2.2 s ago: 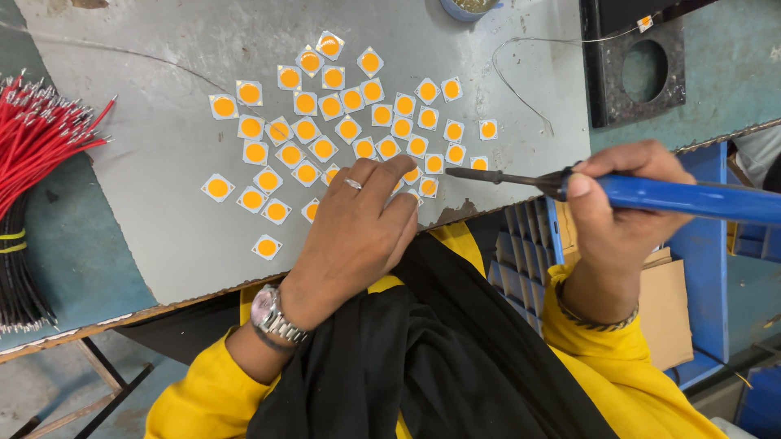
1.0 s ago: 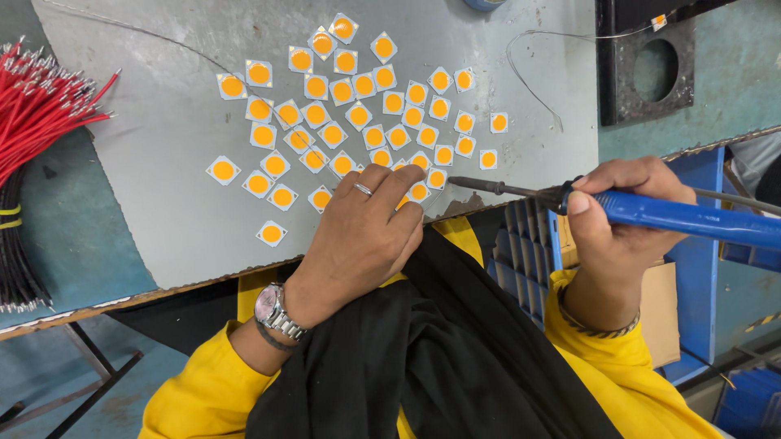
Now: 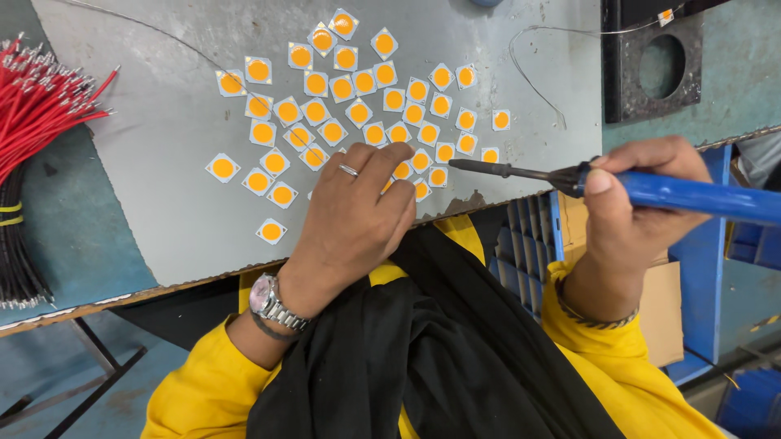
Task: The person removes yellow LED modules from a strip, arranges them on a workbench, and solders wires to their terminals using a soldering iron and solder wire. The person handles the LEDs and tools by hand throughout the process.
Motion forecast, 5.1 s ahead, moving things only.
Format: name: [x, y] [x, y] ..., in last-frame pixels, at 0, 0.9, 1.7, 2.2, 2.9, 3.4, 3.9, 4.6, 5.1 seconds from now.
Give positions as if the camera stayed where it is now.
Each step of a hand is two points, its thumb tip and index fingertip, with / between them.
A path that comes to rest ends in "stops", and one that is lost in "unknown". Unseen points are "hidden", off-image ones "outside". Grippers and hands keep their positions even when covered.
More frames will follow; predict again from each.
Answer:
blue soldering iron: [635, 189] [632, 191] [635, 192] [621, 159] [613, 140] [596, 130] [582, 107] [573, 89] [613, 128]
long strand of solder wire: [210, 63] [209, 63] [213, 62] [209, 55] [190, 46] [188, 45] [175, 43] [177, 40] [197, 42]
left hand: [409, 198]/[400, 192] [409, 199]/[399, 193] [407, 199]/[397, 192] [415, 180]/[413, 169] [402, 155]/[399, 148] [401, 155]/[394, 149] [390, 135]/[387, 126] [385, 119]/[379, 116] [403, 153]/[396, 149]
right hand: [598, 171]/[616, 169] [582, 170]/[598, 172] [588, 171]/[606, 175] [583, 139]/[598, 142] [576, 115]/[593, 121] [553, 114]/[569, 120] [537, 91]/[553, 99] [529, 77]/[544, 84] [568, 107]/[584, 119]

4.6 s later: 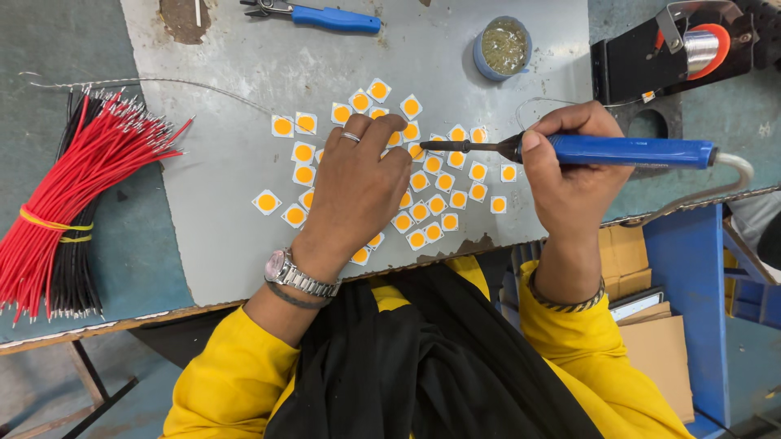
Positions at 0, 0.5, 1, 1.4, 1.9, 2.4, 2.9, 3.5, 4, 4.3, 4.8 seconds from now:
blue soldering iron: [569, 149] [606, 183] [583, 186] [608, 201] [594, 195] [609, 214] [606, 211] [624, 220] [593, 205] [588, 204] [604, 224]
long strand of solder wire: [234, 96] [252, 99] [254, 98] [262, 108] [261, 106] [267, 110] [267, 107] [247, 117] stops
left hand: [403, 167]/[398, 164] [418, 196]/[413, 193] [416, 196]/[411, 193] [430, 208]/[421, 205] [424, 209]/[418, 206] [428, 208]/[419, 208] [427, 208]/[420, 205] [407, 206]/[399, 202] [410, 208]/[405, 203] [404, 207]/[403, 199] [412, 220]/[398, 223]
right hand: [531, 137]/[543, 143] [565, 163]/[580, 174] [541, 169]/[554, 175] [569, 180]/[584, 186] [557, 177]/[569, 180] [572, 195]/[585, 197] [568, 193]/[580, 198] [580, 193]/[596, 199] [554, 185]/[567, 191] [549, 190]/[562, 195] [563, 208]/[577, 208]

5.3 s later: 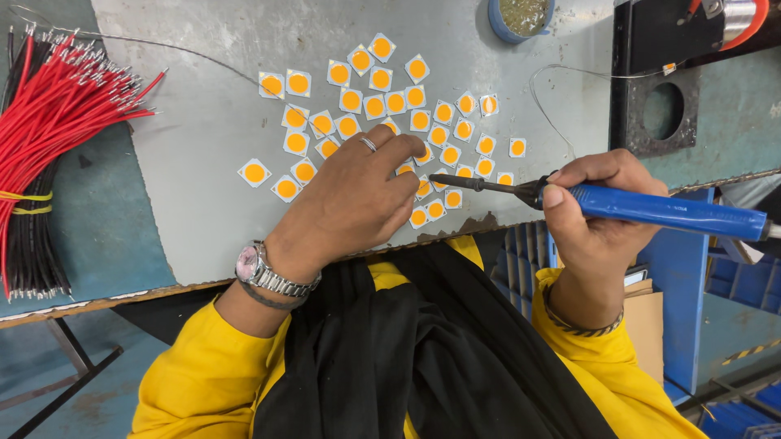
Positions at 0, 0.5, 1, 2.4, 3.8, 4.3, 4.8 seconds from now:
blue soldering iron: [593, 201] [597, 200] [611, 201] [616, 207] [644, 219] [612, 231] [604, 230]
long strand of solder wire: [237, 72] [238, 71] [240, 71] [254, 87] [241, 122] [254, 128] [255, 128]
left hand: [410, 194]/[399, 193] [408, 193]/[398, 190] [410, 195]/[398, 194] [420, 204]/[419, 196] [407, 247]/[401, 240] [405, 239]/[398, 234] [407, 236]/[398, 231]
right hand: [552, 185]/[564, 188] [555, 182]/[569, 185] [567, 179]/[581, 180] [573, 187]/[585, 187] [604, 198]/[632, 195] [563, 219]/[587, 206] [557, 219]/[579, 211]

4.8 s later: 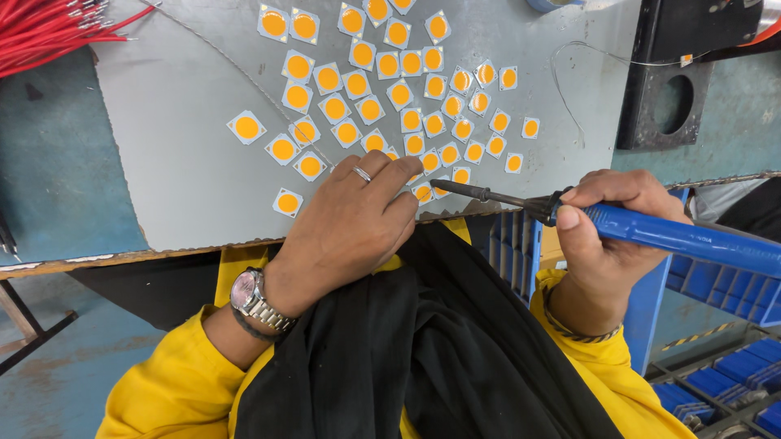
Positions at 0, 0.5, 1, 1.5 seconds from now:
blue soldering iron: [613, 222] [618, 216] [619, 215] [639, 233]
right hand: [567, 208]/[588, 201] [571, 195]/[589, 190] [572, 194]/[592, 187] [604, 212]/[625, 208]

